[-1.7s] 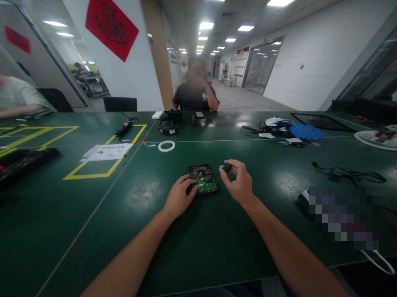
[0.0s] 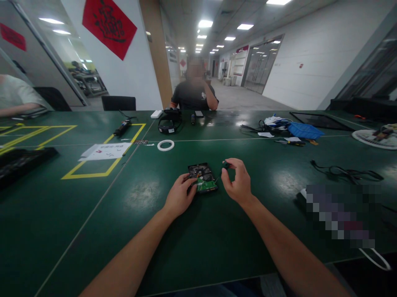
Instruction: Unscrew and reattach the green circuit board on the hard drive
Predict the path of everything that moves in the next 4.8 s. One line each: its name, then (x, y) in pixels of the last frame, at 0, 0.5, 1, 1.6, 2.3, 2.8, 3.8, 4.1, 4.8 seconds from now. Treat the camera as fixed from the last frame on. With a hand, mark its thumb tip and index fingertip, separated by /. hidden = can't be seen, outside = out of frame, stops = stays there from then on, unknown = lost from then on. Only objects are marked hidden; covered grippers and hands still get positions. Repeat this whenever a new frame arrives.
hard drive with green circuit board: (202, 178) (203, 178) (202, 178) (203, 178) (208, 179) (209, 180) (211, 194) stops
small green-handled screwdriver: (225, 167) (226, 166) (227, 168) (261, 158) (247, 170) (230, 173) (236, 179) stops
left hand: (195, 185)/(198, 178) (195, 185)/(198, 179) (195, 185)/(197, 178) (201, 188)/(196, 173) (202, 194)/(203, 179) (191, 188)/(202, 180) (201, 211)/(211, 189) stops
right hand: (224, 170)/(226, 160) (224, 169)/(229, 160) (221, 170)/(229, 159) (256, 158)/(255, 154) (245, 170)/(245, 170) (225, 173)/(225, 174) (215, 179)/(214, 180) (214, 181)/(214, 182) (212, 181)/(213, 182)

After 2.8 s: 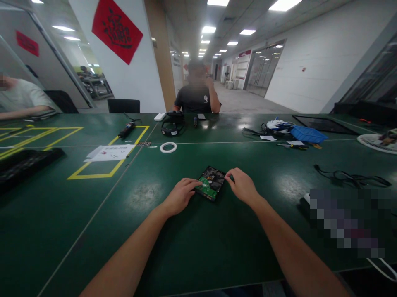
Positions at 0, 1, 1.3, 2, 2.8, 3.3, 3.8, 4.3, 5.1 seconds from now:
hard drive with green circuit board: (210, 183) (213, 198) (212, 197) (211, 199) (213, 198) (211, 198) (211, 197) (212, 197) (216, 195)
small green-handled screwdriver: (231, 177) (238, 183) (238, 183) (238, 184) (238, 183) (238, 184) (239, 183) (239, 184) (240, 169)
left hand: (192, 191)/(203, 183) (203, 214)/(213, 192) (203, 214)/(213, 193) (204, 215)/(213, 193) (203, 215)/(213, 194) (203, 216)/(213, 194) (203, 216)/(212, 194) (203, 216)/(213, 193) (207, 215)/(213, 193)
right hand: (227, 177)/(227, 178) (217, 183)/(216, 184) (215, 185)/(216, 186) (214, 185)/(215, 185) (213, 185)/(214, 185) (216, 187)/(214, 187) (217, 188)/(215, 186) (216, 187)/(215, 186) (238, 169)/(236, 160)

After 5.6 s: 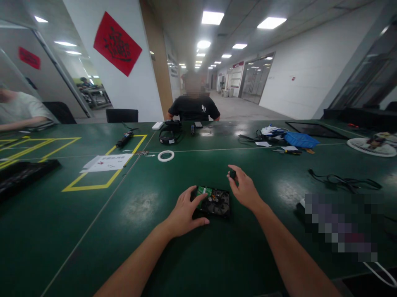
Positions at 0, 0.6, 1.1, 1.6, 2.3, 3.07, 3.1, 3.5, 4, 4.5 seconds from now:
small green-handled screwdriver: (233, 175) (225, 178) stops
right hand: (230, 177)/(228, 165) (221, 182)/(224, 166) (219, 179)/(221, 163) (222, 180)/(222, 168) (219, 181)/(220, 165) (221, 180)/(222, 166) (221, 180)/(223, 166) (220, 180)/(223, 169) (220, 179)/(226, 170) (221, 179)/(225, 172)

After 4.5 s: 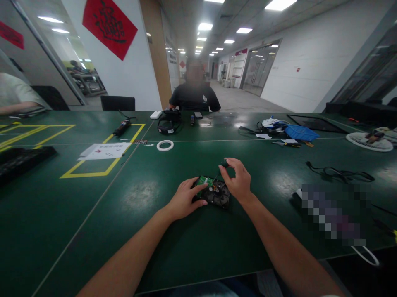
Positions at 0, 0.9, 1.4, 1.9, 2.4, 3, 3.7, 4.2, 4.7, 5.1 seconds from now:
hard drive with green circuit board: (212, 191) (212, 191) (212, 191) (212, 191) (212, 191) (212, 191) (207, 185) (209, 185) (204, 181) (204, 181)
small green-handled screwdriver: (224, 165) (224, 166) (224, 165) (225, 166) (225, 165) (232, 168) (231, 180) (245, 173) (243, 173) (240, 171)
left hand: (205, 203)/(207, 185) (206, 203)/(207, 184) (206, 203)/(207, 184) (205, 203)/(208, 184) (205, 203)/(207, 184) (205, 203)/(207, 185) (189, 179)/(189, 175) (223, 200)/(205, 174) (207, 196)/(201, 174) (208, 192)/(207, 173)
right hand: (222, 168)/(226, 162) (224, 168)/(224, 160) (221, 168)/(226, 161) (221, 168)/(226, 160) (223, 168)/(228, 161) (226, 167)/(230, 162) (228, 183)/(225, 184) (241, 175)/(242, 174) (239, 174)/(240, 174) (235, 171)/(235, 172)

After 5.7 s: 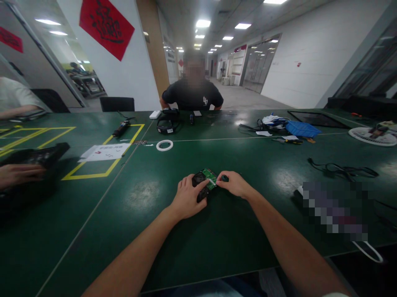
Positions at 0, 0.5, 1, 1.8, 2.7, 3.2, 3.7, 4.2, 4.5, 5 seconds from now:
small green-handled screwdriver: (225, 178) (224, 177) (234, 162) (227, 164) (213, 171) (219, 170) (225, 169) (226, 164) stops
left hand: (205, 198)/(209, 180) (205, 198)/(209, 180) (205, 198)/(209, 180) (204, 198)/(208, 180) (204, 199)/(209, 180) (204, 198)/(207, 184) (204, 197)/(209, 180) (204, 197)/(209, 180) (204, 197)/(209, 180) (213, 192)/(209, 178)
right hand: (218, 181)/(218, 181) (217, 182)/(218, 181) (231, 162)/(232, 153) (223, 168)/(225, 157) (215, 177)/(210, 165) (207, 184)/(198, 173) (220, 171)/(220, 157) (224, 168)/(225, 153) (224, 169)/(224, 155) (224, 168)/(226, 156)

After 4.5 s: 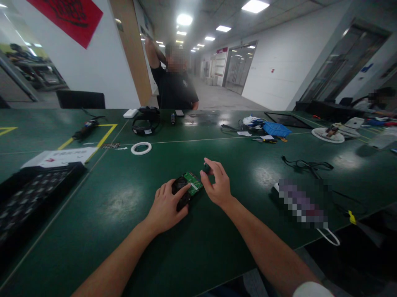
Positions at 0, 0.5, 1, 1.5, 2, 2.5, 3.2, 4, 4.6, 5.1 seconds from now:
small green-handled screwdriver: (207, 169) (206, 167) (206, 167) (207, 164) (208, 166) (208, 167) (207, 167) (206, 168) (213, 172) (230, 171)
left hand: (185, 204)/(190, 185) (194, 199)/(190, 183) (192, 201)/(193, 178) stops
right hand: (204, 174)/(205, 159) (205, 173)/(206, 160) (206, 173)/(207, 159) (207, 170)/(210, 157) (205, 171)/(213, 158) (208, 171)/(209, 161) (205, 172)/(209, 161) (205, 173)/(209, 162) (205, 169)/(208, 167) (226, 172)/(226, 171)

